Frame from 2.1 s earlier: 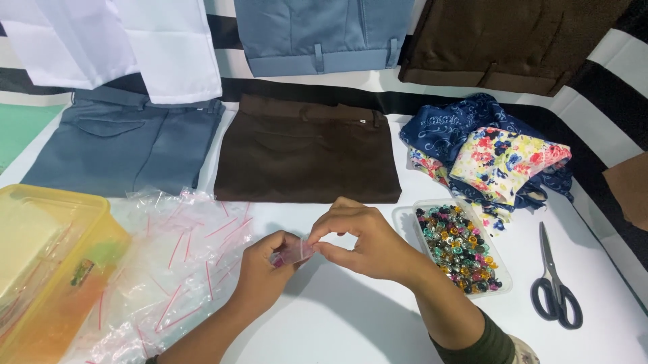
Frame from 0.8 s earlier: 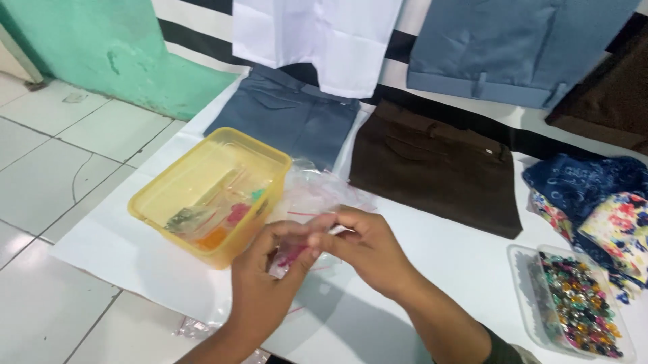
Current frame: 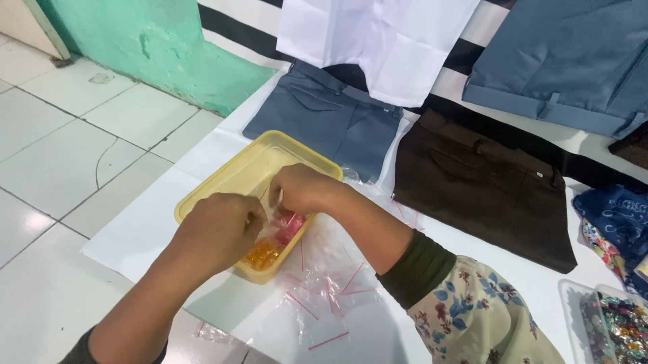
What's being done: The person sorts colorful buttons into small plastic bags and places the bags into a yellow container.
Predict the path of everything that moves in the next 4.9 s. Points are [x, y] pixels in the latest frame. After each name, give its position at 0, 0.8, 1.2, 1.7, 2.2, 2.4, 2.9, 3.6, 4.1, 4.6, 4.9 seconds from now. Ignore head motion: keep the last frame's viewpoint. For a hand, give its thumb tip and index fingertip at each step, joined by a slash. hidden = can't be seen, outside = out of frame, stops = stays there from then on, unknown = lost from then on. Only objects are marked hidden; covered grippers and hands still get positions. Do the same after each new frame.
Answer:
orange button: hidden hidden hidden hidden hidden hidden hidden hidden hidden [547, 320] [502, 294]
left hand: [255, 227]/[259, 221] [261, 236]/[261, 227] [262, 234]/[265, 225] [548, 334]/[553, 323] [613, 347]/[614, 343] [629, 339]/[634, 334] [630, 338]/[635, 333] [624, 341]/[623, 337] [618, 321]/[623, 319] [491, 301]/[498, 298] [485, 294]/[493, 285]
right hand: [279, 219]/[275, 207] [291, 215]/[289, 190] [293, 203]/[292, 206] [503, 312]/[499, 317] outside outside outside/[642, 347] [647, 360]/[642, 344] outside [543, 320]/[548, 315] [503, 295]/[498, 290]

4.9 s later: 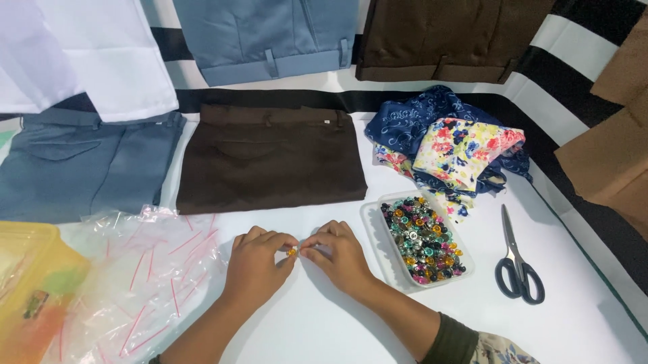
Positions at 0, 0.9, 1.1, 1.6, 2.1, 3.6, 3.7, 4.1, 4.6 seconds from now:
orange button: hidden hidden hidden [408, 261] hidden [291, 253] [291, 252] [292, 255] [292, 258]
left hand: [293, 257]/[296, 245] [337, 267]/[341, 262] [390, 268]/[394, 262] [411, 265]/[414, 252] [410, 258]/[421, 246] [290, 260]/[292, 231] [291, 259]/[293, 229] [296, 264]/[305, 236] [406, 284]/[413, 274]
right hand: [302, 250]/[300, 247] [380, 245]/[374, 236] [434, 252]/[432, 242] [424, 263]/[423, 249] [426, 262]/[426, 249] [310, 255]/[305, 249] [309, 255]/[305, 249] [314, 265]/[304, 254] [459, 270]/[458, 261]

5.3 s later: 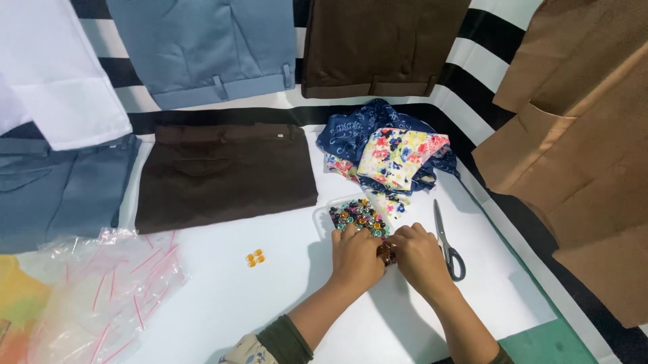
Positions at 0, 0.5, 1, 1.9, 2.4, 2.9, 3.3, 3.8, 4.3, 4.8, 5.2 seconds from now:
orange button: hidden hidden [351, 253] [250, 267] stops
orange button: hidden hidden hidden hidden hidden hidden hidden hidden [288, 250] [260, 267] [260, 271]
left hand: [375, 256]/[379, 247] [377, 255]/[383, 244] [356, 253]/[356, 253] [249, 272]/[249, 262] [261, 266]/[264, 255] [358, 229]/[361, 218] [360, 226]/[361, 221] [329, 227]/[331, 221] [250, 274]/[249, 268] [250, 276]/[251, 266] [248, 280]/[250, 259]
right hand: [398, 249]/[388, 245] [401, 250]/[396, 245] [389, 241]/[387, 234] [266, 266]/[262, 264] [292, 257]/[289, 256] [388, 223]/[384, 219] [380, 229]/[380, 228] [379, 228]/[378, 226] [290, 250]/[288, 250] [264, 271]/[262, 269] [271, 260]/[268, 257]

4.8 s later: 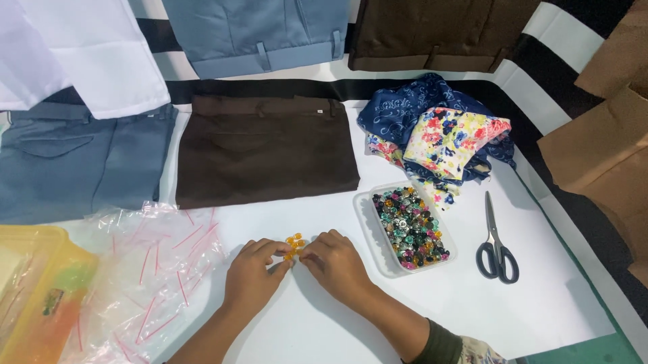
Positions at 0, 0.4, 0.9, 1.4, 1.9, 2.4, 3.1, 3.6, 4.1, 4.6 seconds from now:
small clear zip bag: hidden hidden hidden outside outside [115, 363] [267, 249] [264, 245] [270, 257] [266, 254]
left hand: [289, 262]/[290, 251] [287, 266]/[290, 245] [192, 272]/[191, 254] outside/[97, 347] [105, 361]/[90, 348] outside/[85, 361] [257, 242]/[260, 243] [266, 238]/[244, 252] [258, 243]/[256, 260] [280, 256]/[268, 242]
right hand: [303, 258]/[301, 256] [312, 248]/[309, 246] [257, 245]/[254, 247] [130, 360]/[111, 336] outside/[124, 362] [124, 360]/[126, 363] [278, 238]/[276, 242] [275, 241]/[266, 236] [276, 244]/[270, 244] [274, 254]/[272, 239]

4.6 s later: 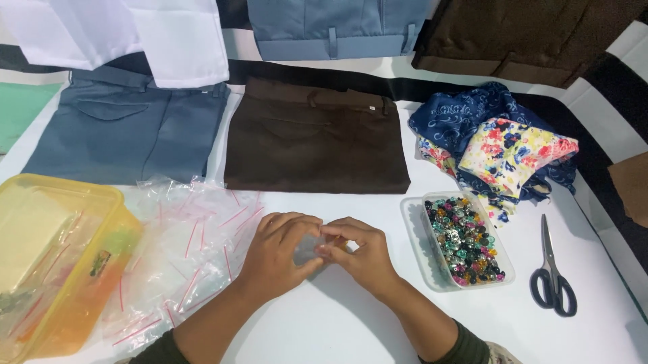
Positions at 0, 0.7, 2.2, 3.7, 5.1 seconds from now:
left hand: [323, 253]/[316, 236] [319, 244]/[317, 219] [322, 250]/[321, 221] stops
right hand: [318, 249]/[317, 233] [345, 230]/[339, 226] [334, 237]/[331, 231] [329, 233]/[328, 226] [339, 241]/[334, 233]

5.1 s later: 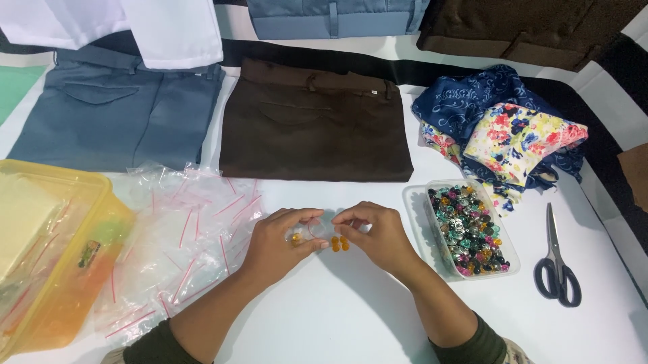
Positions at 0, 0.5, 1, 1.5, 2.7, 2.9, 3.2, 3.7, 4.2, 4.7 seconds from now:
orange button: [335, 240] [333, 239] [335, 220] hidden hidden hidden hidden hidden hidden hidden
orange button: [336, 248] [336, 248] [336, 248] [336, 248] [336, 248] [336, 248] [336, 248] [336, 248] [334, 250] [325, 222]
orange button: [345, 247] [345, 247] [345, 247] hidden [340, 234] [345, 242] [341, 236] [323, 224] hidden hidden
right hand: [340, 232]/[334, 224] [340, 243]/[330, 240] [337, 228]/[334, 220] [341, 237]/[340, 229] [343, 241]/[343, 232] [348, 250]/[349, 239] [344, 242]/[342, 235] [326, 229]/[326, 219] [339, 255]/[335, 248] [328, 226]/[326, 221]

